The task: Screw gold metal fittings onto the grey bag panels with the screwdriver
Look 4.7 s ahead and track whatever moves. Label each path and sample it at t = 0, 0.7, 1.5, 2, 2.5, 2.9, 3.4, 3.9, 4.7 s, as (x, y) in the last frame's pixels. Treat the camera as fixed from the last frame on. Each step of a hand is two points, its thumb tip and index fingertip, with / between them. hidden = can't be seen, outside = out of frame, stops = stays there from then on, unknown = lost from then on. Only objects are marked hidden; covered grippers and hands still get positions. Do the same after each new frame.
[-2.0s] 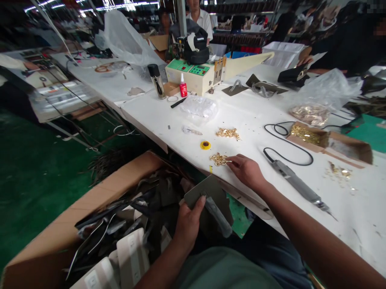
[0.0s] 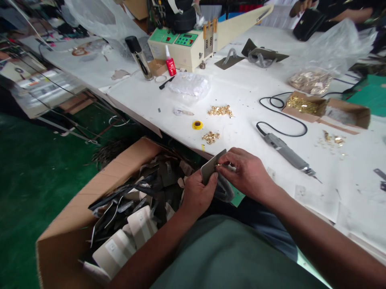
grey bag panel with handle: (213, 170) (227, 172) (233, 170) (252, 190) (267, 195) (259, 193) (257, 184) (248, 182) (252, 181)
gold metal fitting: (218, 166) (234, 171) (235, 168) hidden hidden hidden hidden hidden hidden
left hand: (217, 175)/(218, 175) (228, 177)/(226, 175) (239, 187)/(238, 173) (249, 191)/(251, 169) (270, 168)/(261, 148) (263, 165)/(260, 150) (259, 162)/(261, 152) (260, 161)/(265, 157) (262, 161)/(263, 159)
right hand: (221, 166)/(221, 167) (237, 175)/(235, 175) (238, 181)/(237, 169) (252, 178)/(249, 170) (280, 174)/(268, 170) (269, 163)/(269, 170) (266, 164)/(267, 167) (265, 161)/(267, 165) (375, 180)/(366, 180)

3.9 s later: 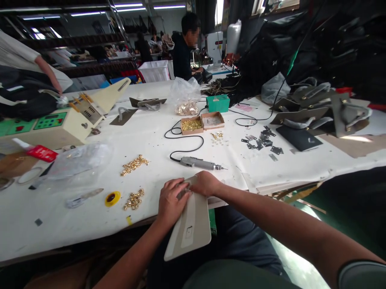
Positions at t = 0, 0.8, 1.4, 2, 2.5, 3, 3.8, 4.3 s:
grey bag panel with handle: (191, 220) (193, 215) (193, 217) (193, 217) (193, 216) (193, 216) (198, 211) (202, 212)
right hand: (191, 188)/(195, 189) (242, 153)/(241, 154) (246, 156)/(245, 156) (232, 139)/(232, 141) (229, 141)/(230, 142) (229, 142)/(228, 143) (212, 164)/(213, 166) (192, 188)/(193, 190)

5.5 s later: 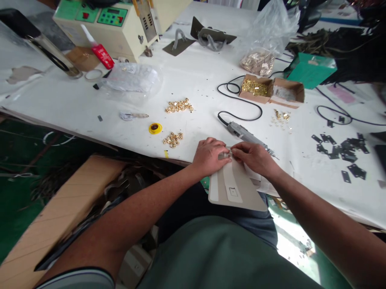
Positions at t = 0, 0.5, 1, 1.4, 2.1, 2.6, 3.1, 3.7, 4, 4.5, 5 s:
grey bag panel with handle: (233, 181) (232, 178) (233, 181) (233, 183) (233, 183) (232, 183) (230, 185) (230, 177) (248, 188) (223, 194) (198, 192)
grey electric screwdriver: (247, 136) (246, 132) (275, 119) (268, 122) (263, 127) (266, 125) (269, 125) (248, 107) (244, 136) (246, 139) (246, 139)
small gold screw: (230, 153) (227, 155) (229, 155) (228, 154) (227, 155) (228, 155) (229, 155) (225, 155) (223, 155) (194, 179) hidden
left hand: (230, 160)/(229, 154) (230, 160)/(229, 154) (231, 160)/(229, 154) (231, 159)/(229, 154) (231, 160)/(227, 155) (231, 160)/(229, 155) (231, 159)/(229, 155) (230, 160)/(229, 149) (230, 164)/(228, 147) (193, 178)/(185, 167) (203, 210)/(199, 185)
right hand: (233, 151)/(232, 155) (245, 140)/(247, 137) (245, 133)/(251, 143) (240, 132)/(246, 145) (232, 138)/(235, 146) (231, 137)/(231, 140) (236, 138)/(239, 141) (241, 121)/(241, 121) (245, 141)/(244, 132) (259, 198)/(252, 179) (207, 178)/(202, 165)

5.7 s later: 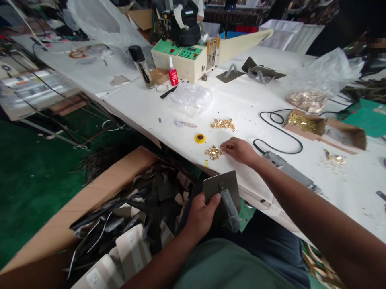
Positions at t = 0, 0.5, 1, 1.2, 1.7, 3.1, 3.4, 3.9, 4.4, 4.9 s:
grey bag panel with handle: (222, 198) (223, 199) (233, 194) (243, 195) (263, 201) (272, 224) (269, 222) (266, 221) (265, 222) (264, 215)
gold metal fitting: hidden (225, 151) (240, 190) (254, 195) (270, 202) hidden hidden hidden hidden hidden
small gold screw: hidden hidden hidden hidden hidden (265, 247) (263, 247) (263, 244) (261, 239) (258, 234)
left hand: (220, 194)/(223, 194) (222, 195)/(224, 194) (234, 199)/(232, 192) (246, 205)/(243, 200) (267, 220)/(268, 203) (280, 195)/(264, 167) (278, 193)/(271, 176) (266, 188)/(264, 172) (265, 184)/(271, 173) (267, 186)/(272, 182)
right hand: (224, 149)/(220, 148) (227, 152)/(226, 153) (242, 193)/(243, 194) (255, 200)/(251, 200) (273, 206)/(269, 207) (289, 202)/(282, 199) (285, 198)/(280, 198) (275, 190)/(276, 194) (274, 189)/(277, 192) (280, 187)/(279, 187)

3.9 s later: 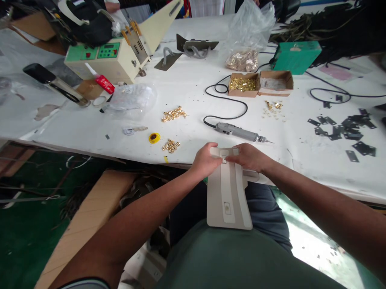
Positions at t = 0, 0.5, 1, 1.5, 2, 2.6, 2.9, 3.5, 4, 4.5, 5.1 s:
grey bag panel with handle: (227, 188) (225, 190) (224, 184) (223, 183) (223, 182) (222, 179) (223, 175) (224, 168) (222, 178) (222, 180) (222, 182)
small gold screw: (227, 209) (224, 206) (221, 203) (220, 202) (221, 202) hidden hidden hidden hidden hidden (221, 203)
left hand: (221, 160)/(217, 146) (218, 157)/(220, 145) (221, 159)/(224, 153) stops
right hand: (227, 159)/(230, 162) (227, 158)/(230, 159) (230, 154)/(231, 154) (312, 132)/(307, 132) (309, 140)/(306, 141) (282, 111)/(281, 114) (280, 114)/(279, 116) (280, 114)/(279, 115) (283, 113)/(284, 117) stops

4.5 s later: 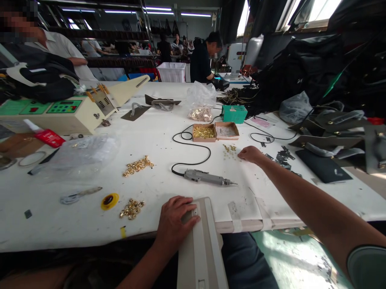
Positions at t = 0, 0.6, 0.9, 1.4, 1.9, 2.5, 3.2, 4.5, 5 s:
grey bag panel with handle: (200, 247) (200, 250) (200, 250) (204, 264) (205, 265) (205, 266) (205, 263) (207, 265) (205, 268)
grey electric screwdriver: (206, 178) (206, 178) (206, 178) (206, 178) (206, 178) (206, 178) (206, 178) (208, 187) (206, 187)
left hand: (194, 217)/(196, 209) (195, 217)/(196, 208) (194, 216)/(197, 208) (200, 219)/(197, 210) stops
right hand: (239, 157)/(241, 158) (240, 157)/(240, 157) (240, 156)/(240, 157) (242, 154)/(242, 155) (199, 216)/(200, 219) (198, 214)/(202, 216) (208, 186)/(210, 175) (184, 202)/(197, 209) unknown

